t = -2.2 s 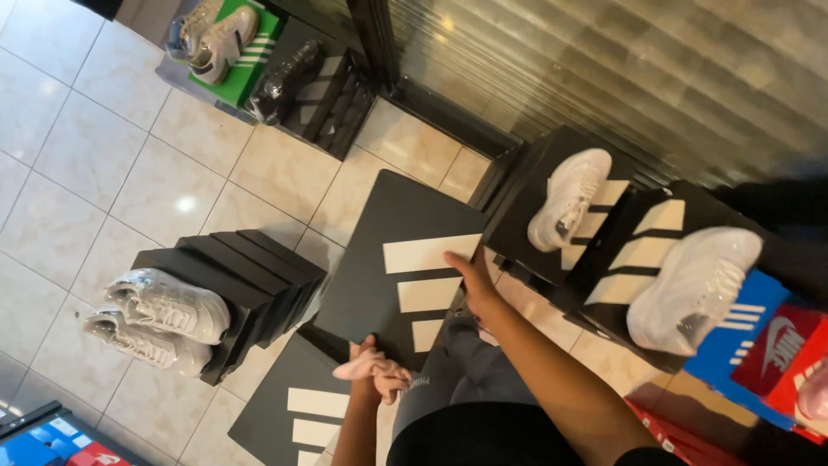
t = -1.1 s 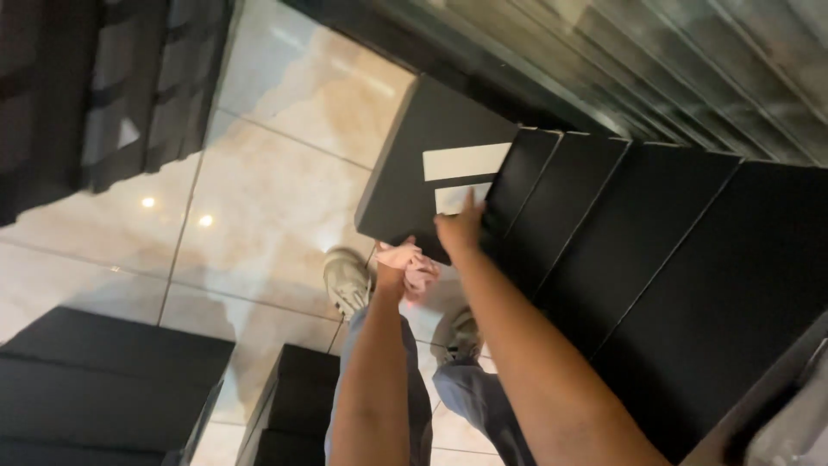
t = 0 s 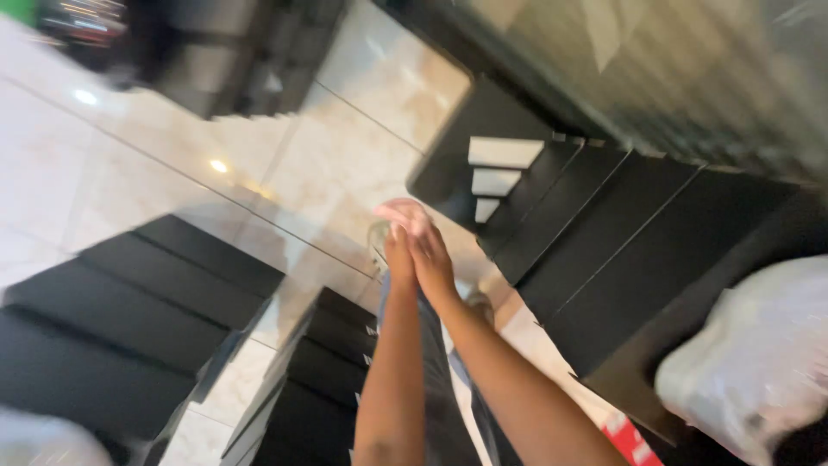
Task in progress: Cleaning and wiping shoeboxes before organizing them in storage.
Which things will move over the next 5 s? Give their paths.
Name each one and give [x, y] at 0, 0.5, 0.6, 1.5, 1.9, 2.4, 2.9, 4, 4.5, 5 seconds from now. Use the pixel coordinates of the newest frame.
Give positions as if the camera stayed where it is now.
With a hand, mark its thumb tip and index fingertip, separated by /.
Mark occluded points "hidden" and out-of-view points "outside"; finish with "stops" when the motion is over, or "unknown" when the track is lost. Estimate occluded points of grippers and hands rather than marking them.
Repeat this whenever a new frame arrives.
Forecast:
pink cloth: [404, 216] [382, 457] outside outside outside outside outside outside outside outside
left hand: [400, 226]/[407, 224] outside outside outside outside outside outside outside outside outside
right hand: [421, 232]/[433, 222] [407, 448]/[411, 445] outside outside outside outside outside outside outside outside

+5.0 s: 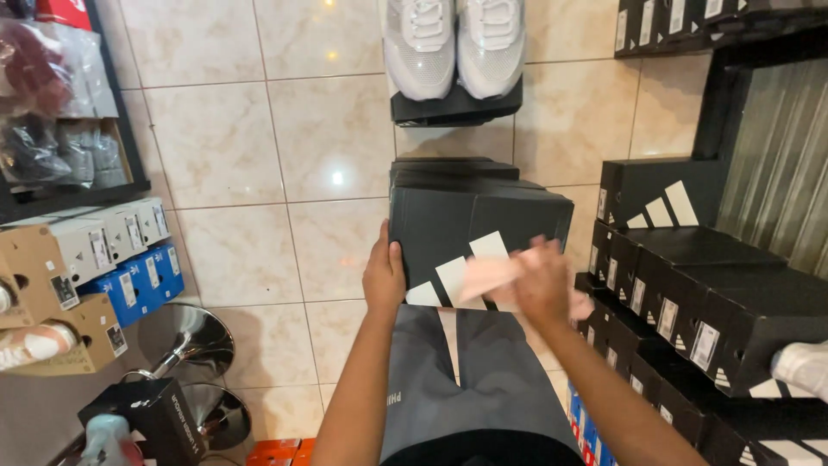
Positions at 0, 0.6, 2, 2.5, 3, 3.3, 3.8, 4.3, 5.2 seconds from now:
pink cloth: [505, 276] [571, 251] [426, 369] [386, 259] [393, 255] [392, 224] [391, 313] [496, 127] [579, 109]
black Adidas shoebox: [479, 249] [483, 251] [479, 258] [479, 258] [490, 248] [492, 249] [506, 256] [592, 194] [542, 171]
left hand: [397, 244]/[386, 221] [397, 243]/[385, 219] [424, 292]/[419, 257] [397, 260]/[380, 244] [389, 247]/[397, 255] [390, 213]/[398, 221] [381, 302]/[388, 311] [493, 149]/[460, 104] [592, 132]/[602, 101]
right hand: [520, 271]/[516, 252] [570, 272]/[559, 263] [423, 339]/[415, 343] [510, 269]/[555, 227] [506, 266]/[574, 221] [509, 266]/[578, 221] [539, 273]/[582, 225] [631, 226]/[633, 179] [571, 195]/[606, 156]

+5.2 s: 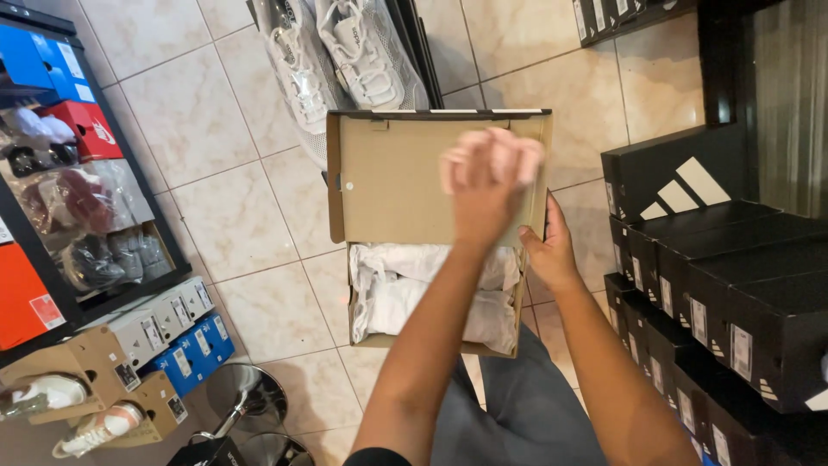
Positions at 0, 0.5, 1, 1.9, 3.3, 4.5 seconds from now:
pink cloth: [495, 155] [393, 155] [426, 145] [409, 163] [352, 354] [684, 257]
black Adidas shoebox: [440, 239] [443, 240] [442, 240] [446, 243] [447, 305] [786, 197]
left hand: [516, 173]/[514, 144] [426, 171]/[412, 147] [455, 161]/[448, 136] [437, 179]/[428, 155] [376, 328]/[369, 293] [700, 225]/[676, 226]
right hand: [521, 230]/[546, 187] [530, 230]/[557, 188] [528, 230]/[554, 190] [527, 232]/[560, 195] [503, 301]/[531, 283] outside

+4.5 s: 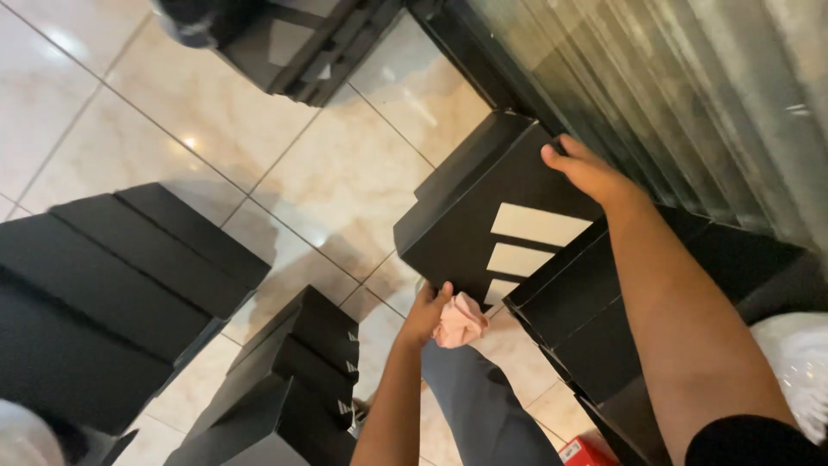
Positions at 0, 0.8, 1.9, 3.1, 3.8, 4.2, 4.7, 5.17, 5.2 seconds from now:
pink cloth: [459, 321] [485, 269] outside [207, 451] [202, 460] outside outside [198, 462] [196, 461]
black Adidas shoebox: [502, 217] [508, 187] [480, 188] stops
black Adidas shoebox: [265, 434] [265, 434] [265, 434] [280, 451] [284, 450] [278, 449] [274, 456] [269, 463] [271, 464]
left hand: [450, 286]/[447, 279] [476, 239]/[467, 238] outside outside outside outside outside outside outside
right hand: [540, 150]/[559, 141] [547, 128]/[556, 118] outside/[310, 433] outside/[215, 437] outside/[202, 444] outside outside outside/[190, 455] outside/[195, 452]

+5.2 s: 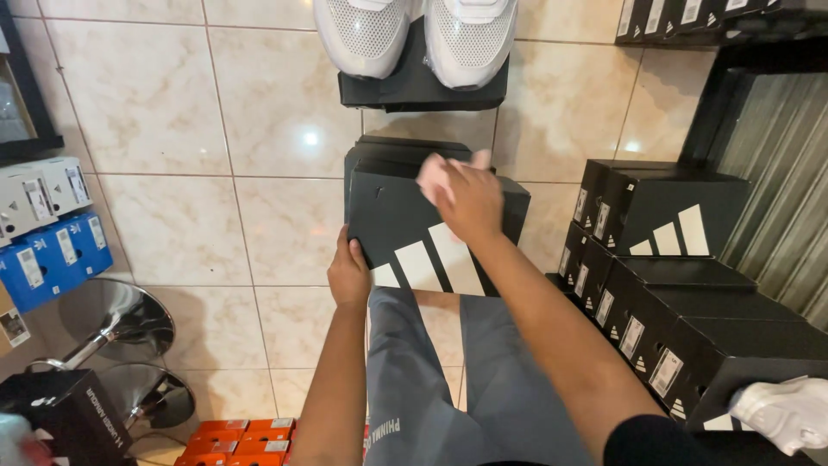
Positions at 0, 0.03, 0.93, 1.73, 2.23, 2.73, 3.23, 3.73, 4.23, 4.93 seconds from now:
pink cloth: [442, 175] [428, 173] [493, 177] [515, 218] [507, 268] [395, 274] [370, 322] [339, 207] [350, 287] [409, 142]
black Adidas shoebox: [433, 233] [434, 235] [436, 234] [433, 227] [430, 225] [433, 221] [419, 235] [428, 228] [426, 231] [451, 193]
left hand: [355, 243]/[347, 225] [355, 242]/[347, 225] [355, 241]/[348, 224] [356, 238]/[348, 222] [351, 236]/[341, 220] [352, 239]/[343, 224] [377, 311]/[382, 319] [326, 198]/[333, 196] [333, 261]/[336, 262] [410, 157]/[367, 110]
right hand: [434, 188]/[439, 164] [421, 183]/[426, 165] [457, 200]/[464, 175] [507, 210]/[528, 193] [511, 236]/[495, 241] [406, 269]/[397, 265] [403, 315]/[388, 315] [452, 246]/[521, 202] [454, 239]/[518, 195] [530, 170]/[542, 141]

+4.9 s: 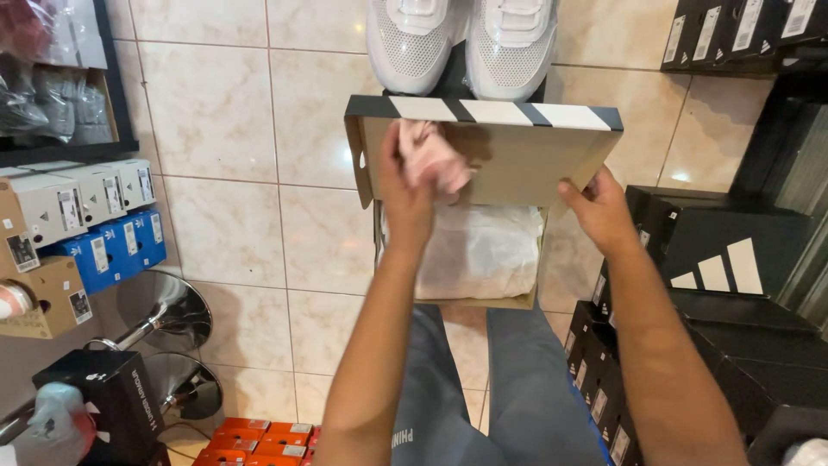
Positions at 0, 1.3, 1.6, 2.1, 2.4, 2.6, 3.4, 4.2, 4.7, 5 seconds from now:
pink cloth: [433, 158] [431, 149] [464, 146] [397, 129] [534, 174] [513, 210] [359, 277] [363, 375] [560, 453] [663, 365]
black Adidas shoebox: [472, 207] [456, 204] [460, 192] [461, 187] [457, 184] [458, 196] [444, 229] [504, 316] [758, 417] outside
left hand: [433, 171]/[398, 128] [453, 160]/[428, 134] [482, 157]/[459, 130] [430, 137]/[392, 113] [548, 186]/[558, 162] [507, 229]/[522, 216] [366, 253]/[339, 223] [380, 339]/[386, 309] [604, 405]/[579, 389] [689, 326]/[656, 319]
right hand: [555, 191]/[569, 162] [538, 198]/[546, 174] [541, 200]/[550, 175] [543, 203]/[555, 178] [544, 206]/[556, 181] [545, 217]/[551, 191] [490, 253]/[537, 230] [600, 338]/[611, 290] outside outside

